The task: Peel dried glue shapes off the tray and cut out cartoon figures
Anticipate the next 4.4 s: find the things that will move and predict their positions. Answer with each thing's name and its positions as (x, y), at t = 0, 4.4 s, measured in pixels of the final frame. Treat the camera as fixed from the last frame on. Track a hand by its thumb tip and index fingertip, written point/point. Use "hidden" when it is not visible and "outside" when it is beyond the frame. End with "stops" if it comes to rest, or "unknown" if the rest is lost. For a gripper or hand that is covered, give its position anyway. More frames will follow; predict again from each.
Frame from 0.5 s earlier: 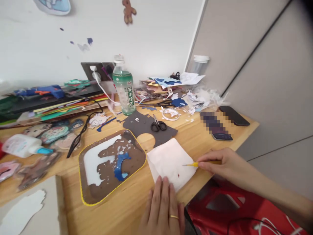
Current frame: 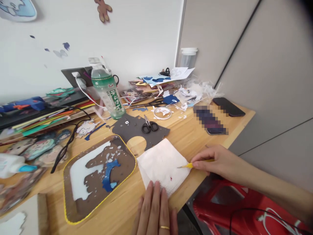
yellow-handled craft tool: (189, 166) (50, 180)
left hand: (166, 206)/(164, 190) (163, 201)/(161, 182)
right hand: (192, 163)/(191, 170) (38, 178)/(46, 177)

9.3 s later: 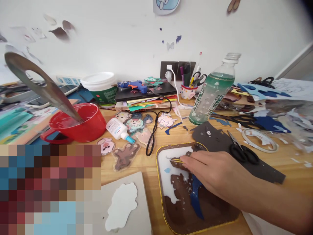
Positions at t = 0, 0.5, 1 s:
yellow-handled craft tool: (179, 161) (180, 159) outside
small dark brown glue piece: (169, 157) (169, 157) outside
right hand: (194, 165)/(185, 164) (192, 163)/(183, 163) outside

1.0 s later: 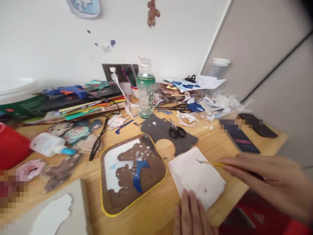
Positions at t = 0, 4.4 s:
yellow-handled craft tool: (216, 164) (231, 181)
small dark brown glue piece: (199, 161) (213, 177)
right hand: (228, 168)/(217, 164) (244, 186)/(233, 181)

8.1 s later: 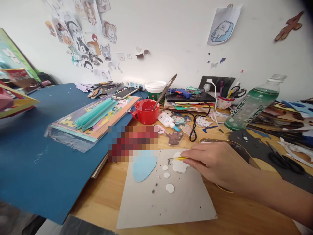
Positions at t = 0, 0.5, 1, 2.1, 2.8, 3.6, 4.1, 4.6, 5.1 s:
yellow-handled craft tool: (181, 159) (213, 145) (239, 162) (226, 158) (224, 163) outside outside outside outside
small light blue glue piece: (208, 155) (208, 155) (208, 155) (208, 155) (211, 160) outside outside outside outside
right hand: (187, 158)/(182, 159) (217, 146)/(209, 144) (242, 163)/(234, 162) (230, 157)/(228, 166) (229, 164)/(221, 165) outside outside outside outside

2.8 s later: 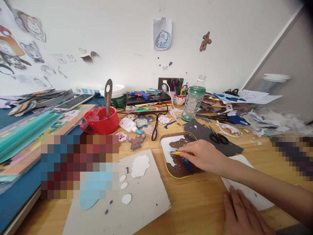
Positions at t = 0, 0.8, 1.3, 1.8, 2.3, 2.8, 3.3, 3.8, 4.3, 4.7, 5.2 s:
yellow-handled craft tool: (178, 153) (253, 158) (295, 201) (287, 206) (294, 210) (291, 204) (282, 206) (299, 205) (296, 201) (288, 203) (295, 204)
small light blue glue piece: (170, 153) (230, 155) (265, 191) (266, 191) (268, 191) (265, 190) (263, 190) (269, 185) (269, 185) (268, 186) (272, 185)
left hand: (269, 216)/(249, 198) (267, 222)/(254, 203) (257, 221)/(255, 204) (255, 222)/(254, 205) (254, 222)/(254, 205) (252, 222)/(254, 205) (251, 221)/(253, 204) (250, 221)/(252, 204) (250, 222)/(253, 205) (250, 220)/(252, 204) (255, 222)/(255, 205)
right hand: (181, 153)/(177, 155) (264, 159)/(250, 160) (305, 204)/(281, 194) (309, 218)/(282, 198) (312, 221)/(287, 200) (309, 217)/(284, 197) (303, 220)/(277, 200) outside/(295, 197) outside/(289, 194) (305, 215)/(282, 195) (312, 216)/(290, 197)

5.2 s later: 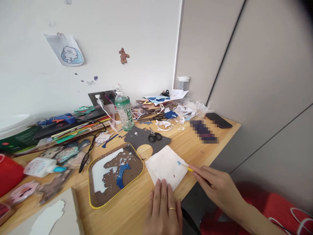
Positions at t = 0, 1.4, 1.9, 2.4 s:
yellow-handled craft tool: (190, 169) hidden outside (100, 178)
small light blue glue piece: (179, 163) hidden outside outside

